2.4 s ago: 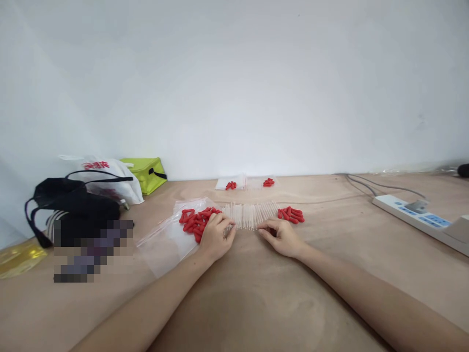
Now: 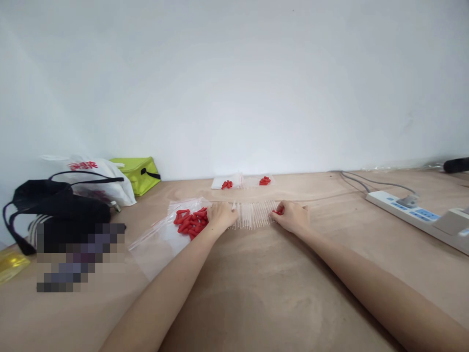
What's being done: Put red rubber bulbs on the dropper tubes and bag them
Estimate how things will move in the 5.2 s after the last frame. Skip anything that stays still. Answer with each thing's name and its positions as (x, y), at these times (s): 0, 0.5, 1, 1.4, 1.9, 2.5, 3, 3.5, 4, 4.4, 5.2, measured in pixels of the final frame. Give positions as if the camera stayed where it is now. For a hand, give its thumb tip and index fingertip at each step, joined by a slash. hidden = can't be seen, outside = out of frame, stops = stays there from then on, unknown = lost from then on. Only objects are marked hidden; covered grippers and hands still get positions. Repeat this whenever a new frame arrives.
red rubber bulb: hidden (280, 211) (258, 223) (255, 233) (257, 234) (257, 238) (260, 234) (260, 239) (258, 221) (286, 183) (295, 200)
clear dropper tube: hidden hidden (236, 232) (240, 232) (243, 234) (243, 239) (244, 235) (244, 239) (245, 230) (291, 198) (301, 213)
left hand: (233, 210)/(228, 214) (238, 206)/(238, 209) (229, 235)/(235, 237) (233, 235)/(239, 236) (236, 237)/(244, 235) (237, 240)/(246, 239) (238, 238)/(241, 236) (240, 240)/(239, 245) (240, 237)/(241, 237) (242, 241)/(244, 232) (240, 240)/(243, 238)
right hand: (273, 212)/(279, 215) (278, 211)/(279, 214) (260, 227)/(255, 221) (254, 235)/(246, 234) (253, 237)/(250, 239) (253, 243)/(252, 242) (254, 240)/(253, 236) (253, 244)/(254, 244) (252, 228)/(254, 222) (285, 189)/(282, 187) (295, 201)/(297, 203)

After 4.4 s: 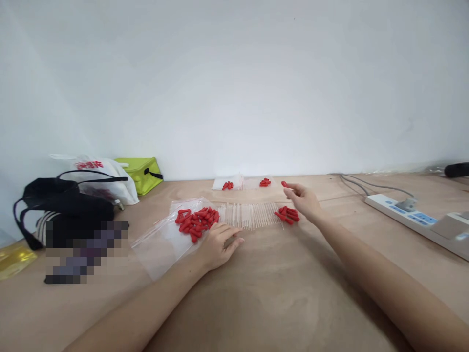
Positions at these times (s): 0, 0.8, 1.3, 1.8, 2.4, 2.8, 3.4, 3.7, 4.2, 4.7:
red rubber bulb: (285, 185) (295, 202) stops
clear dropper tube: (290, 199) (300, 215) hidden hidden (303, 218) stops
red rubber bulb: hidden hidden (281, 211) (271, 211) (269, 212) (253, 230) (254, 230) (254, 234) (253, 239) (256, 227)
clear dropper tube: hidden hidden hidden hidden (243, 206) (239, 228) (242, 231) (243, 234) (243, 239) (243, 230)
left hand: (242, 241)/(244, 233) (239, 240)/(243, 239) (229, 226)/(227, 227) (246, 209)/(239, 210) (243, 211)/(242, 213) (234, 232)/(241, 234) (236, 234)/(244, 234) (236, 237)/(245, 237) (237, 241)/(247, 241) (241, 234)/(246, 227)
right hand: (284, 191)/(282, 189) (295, 203)/(296, 205) (277, 217)/(283, 218) (269, 212)/(273, 216) (267, 215)/(263, 213) (252, 235)/(249, 234) (252, 235)/(248, 235) (251, 236)/(245, 239) (250, 243)/(246, 242) (250, 232)/(247, 231)

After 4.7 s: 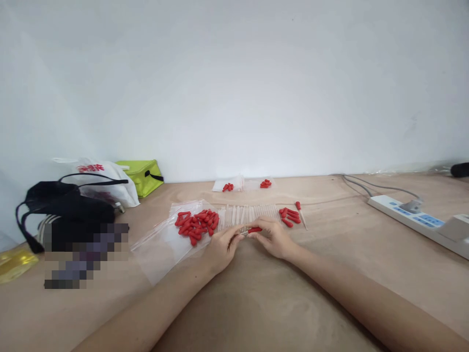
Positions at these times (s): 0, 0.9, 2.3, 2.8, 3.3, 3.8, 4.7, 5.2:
red rubber bulb: (255, 230) (298, 200) (299, 206) stops
clear dropper tube: (242, 233) (304, 216) (304, 221) stops
red rubber bulb: hidden hidden (264, 217) (261, 220) (255, 229) (256, 234) (256, 223) (301, 196)
clear dropper tube: hidden hidden hidden (239, 224) (242, 230) (244, 234) (245, 232) (305, 212)
left hand: (240, 236)/(246, 229) (241, 239)/(243, 231) (243, 212)/(239, 212) (232, 226)/(234, 229) (235, 232)/(244, 231) (236, 237)/(247, 235) (243, 237)/(247, 225) (243, 238)/(244, 225)
right hand: (249, 235)/(246, 233) (296, 203)/(292, 196) (265, 218)/(268, 221) (259, 223)/(256, 221) (255, 231)/(248, 230) (255, 237)/(249, 237) (251, 230)/(250, 221) (301, 200)/(295, 194)

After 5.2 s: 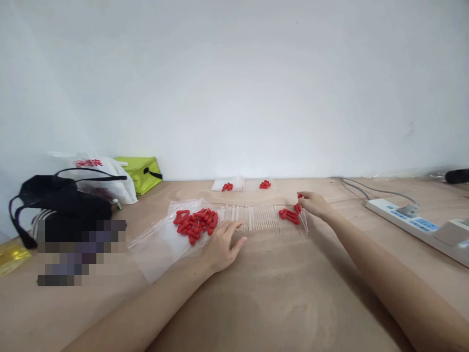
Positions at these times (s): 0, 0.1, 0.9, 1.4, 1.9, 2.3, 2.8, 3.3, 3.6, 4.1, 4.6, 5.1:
red rubber bulb: hidden hidden hidden (292, 214) (290, 213) (291, 207) (273, 201) (253, 231) (252, 233) (253, 237) (254, 240) (253, 232)
left hand: (243, 238)/(244, 225) (243, 238)/(245, 227) (241, 236)/(241, 231) (238, 224)/(236, 221) (239, 213)/(235, 215) (235, 213)/(234, 214) (235, 233)/(238, 236) (230, 234)/(235, 237) (230, 237)/(241, 236) (232, 238)/(242, 237) (233, 242)/(244, 241) (235, 240)/(245, 237)
right hand: (301, 202)/(295, 195) (300, 205)/(295, 200) (291, 211)/(294, 210) (291, 212)/(292, 215) (290, 212)/(292, 217) (291, 205)/(292, 212) (272, 205)/(269, 203) (254, 235)/(248, 233) (250, 238)/(244, 235) (251, 239)/(246, 241) (250, 245)/(246, 244) (247, 240)/(242, 237)

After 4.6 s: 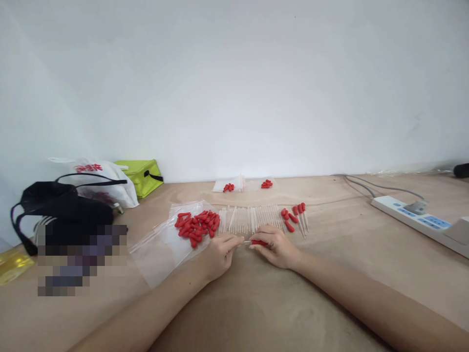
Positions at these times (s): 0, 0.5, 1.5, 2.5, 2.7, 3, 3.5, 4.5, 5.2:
red rubber bulb: (257, 242) (256, 235) (303, 203) stops
clear dropper tube: (245, 242) (243, 237) (308, 222) stops
red rubber bulb: hidden hidden hidden (293, 205) (277, 201) (257, 232) (256, 233) (256, 246) (262, 222)
clear dropper tube: hidden hidden hidden hidden (240, 214) (242, 232) (243, 233) (244, 246) (248, 229)
left hand: (236, 244)/(247, 243) (238, 243)/(247, 239) (239, 244)/(244, 234) (235, 211)/(231, 212) (238, 214)/(238, 217) (231, 234)/(239, 234) (232, 238)/(243, 235) (241, 247)/(248, 248) (243, 242)/(248, 229)
right hand: (253, 247)/(250, 246) (250, 242)/(245, 239) (296, 205)/(296, 203) (294, 212)/(296, 214) (275, 206)/(275, 204) (254, 235)/(248, 232) (254, 238)/(248, 237) (252, 251)/(250, 250) (255, 224)/(254, 218)

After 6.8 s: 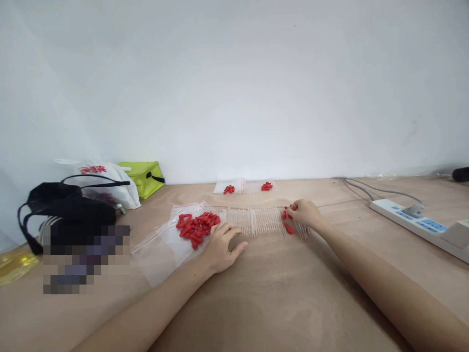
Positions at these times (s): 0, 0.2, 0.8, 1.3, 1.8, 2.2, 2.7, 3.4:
red rubber bulb: (292, 207) (267, 219) (257, 246) (259, 241) (258, 237) (257, 237) (257, 241) (258, 247)
clear dropper tube: hidden hidden hidden (247, 200) (243, 238) (244, 238) (246, 242) (246, 247)
left hand: (243, 242)/(243, 236) (244, 224)/(243, 224) (253, 217)/(247, 214) (244, 207)/(246, 211) (236, 239)/(242, 241) (236, 240)/(243, 241) (238, 245)/(246, 244) (241, 248)/(247, 249)
right hand: (288, 210)/(291, 216) (269, 222)/(271, 225) (260, 249)/(260, 248) (262, 244)/(255, 244) (259, 242)/(250, 237) (258, 242)/(250, 239) (256, 245)/(249, 244) (255, 251)/(251, 249)

